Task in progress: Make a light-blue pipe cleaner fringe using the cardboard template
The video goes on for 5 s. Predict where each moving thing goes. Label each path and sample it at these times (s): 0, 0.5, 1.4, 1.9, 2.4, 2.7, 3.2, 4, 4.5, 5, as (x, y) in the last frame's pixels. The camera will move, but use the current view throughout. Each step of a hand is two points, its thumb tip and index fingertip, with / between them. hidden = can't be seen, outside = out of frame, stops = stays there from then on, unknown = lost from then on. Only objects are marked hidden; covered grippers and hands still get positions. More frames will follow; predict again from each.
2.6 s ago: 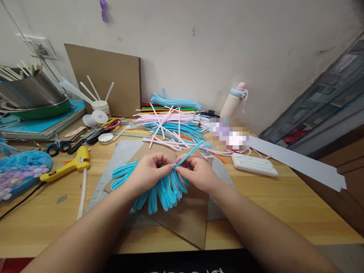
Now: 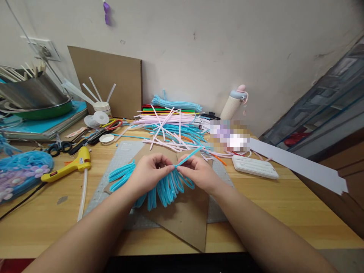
light-blue pipe cleaner fringe: (151, 187) (151, 186) (146, 177) (147, 180) (146, 177) (146, 176) stops
left hand: (175, 167)/(172, 168) (175, 166)/(171, 167) (162, 151)/(162, 148) (167, 157)/(166, 161) (164, 153)/(163, 156) (163, 152)/(161, 155) (161, 149)/(159, 153) (163, 150)/(161, 154) stops
right hand: (177, 169)/(178, 166) (179, 169)/(178, 167) (181, 168)/(176, 166) (185, 161)/(182, 162) (180, 174)/(175, 170) (181, 171)/(177, 172) (178, 165)/(179, 168) (182, 166)/(181, 170) (178, 161)/(177, 166) (178, 161)/(178, 165)

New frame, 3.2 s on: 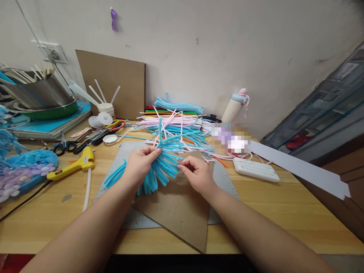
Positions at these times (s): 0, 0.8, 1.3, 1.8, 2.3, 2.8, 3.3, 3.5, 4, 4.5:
left hand: (164, 150)/(162, 153) (166, 151)/(163, 155) (165, 151)/(162, 156) (166, 153)/(163, 157) (167, 153)/(164, 157) (168, 153)/(164, 156) (167, 153)/(164, 157) (169, 153)/(166, 157) (171, 156)/(170, 153) (173, 157)/(171, 155)
right hand: (180, 166)/(181, 168) (184, 167)/(183, 171) (180, 161)/(179, 166) (180, 162)/(180, 166) (180, 162)/(179, 167) (181, 164)/(180, 165) (179, 166)/(179, 169) (187, 159)/(185, 163) (181, 165)/(181, 173) (178, 169)/(175, 173)

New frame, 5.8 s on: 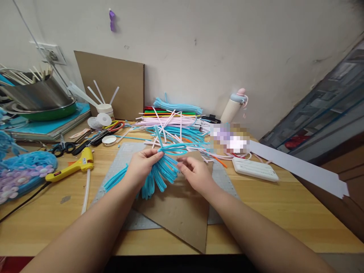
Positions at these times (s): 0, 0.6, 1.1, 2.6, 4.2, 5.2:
right hand: (179, 163)/(179, 164) (183, 162)/(179, 158) (181, 165)/(175, 162) (185, 163)/(179, 153) (177, 169)/(177, 178) (183, 167)/(174, 161)

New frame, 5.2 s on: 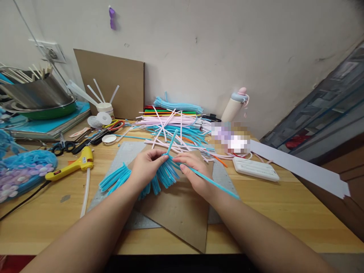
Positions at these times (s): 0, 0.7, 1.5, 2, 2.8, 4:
light-blue pipe cleaner fringe: (146, 178) (151, 183) (154, 178) (156, 183) (158, 178) (152, 182)
left hand: (171, 157)/(169, 154) (137, 153)/(134, 150) (135, 152)/(141, 153) unknown
right hand: (183, 167)/(174, 161) (181, 161)/(180, 161) (193, 152)/(192, 153) (186, 161)/(187, 163) (186, 161)/(183, 156) (215, 132)/(219, 135)

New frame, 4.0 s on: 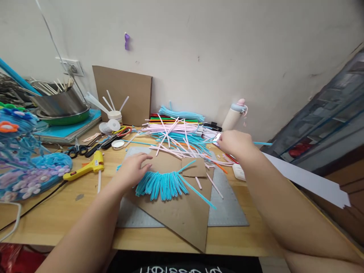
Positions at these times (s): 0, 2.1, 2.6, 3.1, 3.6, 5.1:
light-blue pipe cleaner fringe: (158, 184) (154, 166) stops
single light-blue pipe cleaner: (242, 142) (214, 179) (213, 205) (213, 205) (213, 205) (204, 171)
smartphone: (223, 141) (223, 141) (229, 145) (231, 147) (226, 145) (228, 145)
left hand: (155, 166)/(157, 160) (178, 183)/(178, 180) (178, 183)/(178, 182) (178, 184)/(178, 182) (178, 184)/(178, 182) (177, 180)/(177, 181)
right hand: (216, 140)/(219, 143) (212, 178)/(204, 180) (228, 143)/(230, 139) (243, 150)/(240, 146) (233, 144)/(236, 143) (196, 170)/(189, 171)

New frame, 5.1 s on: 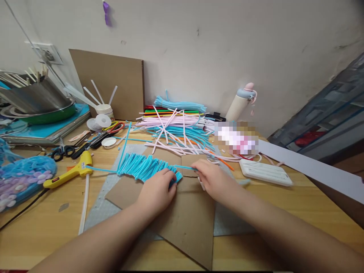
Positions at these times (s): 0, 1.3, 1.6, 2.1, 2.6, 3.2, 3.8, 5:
single light-blue pipe cleaner: (208, 172) (214, 220) (220, 225) (221, 229) (214, 248) (215, 244) (218, 248) (215, 243)
left hand: (176, 184)/(176, 184) (180, 186)/(181, 187) (180, 186)/(180, 187) (180, 187)/(181, 188) (183, 188)/(183, 190) (182, 189)/(184, 190) (185, 181)/(186, 182) (181, 182)/(183, 185)
right hand: (198, 172)/(190, 172) (196, 195)/(195, 198) (190, 194)/(190, 197) (189, 192)/(189, 196) (186, 187)/(186, 191) (187, 186)/(189, 178) (186, 183)/(189, 186) (186, 180)/(188, 184)

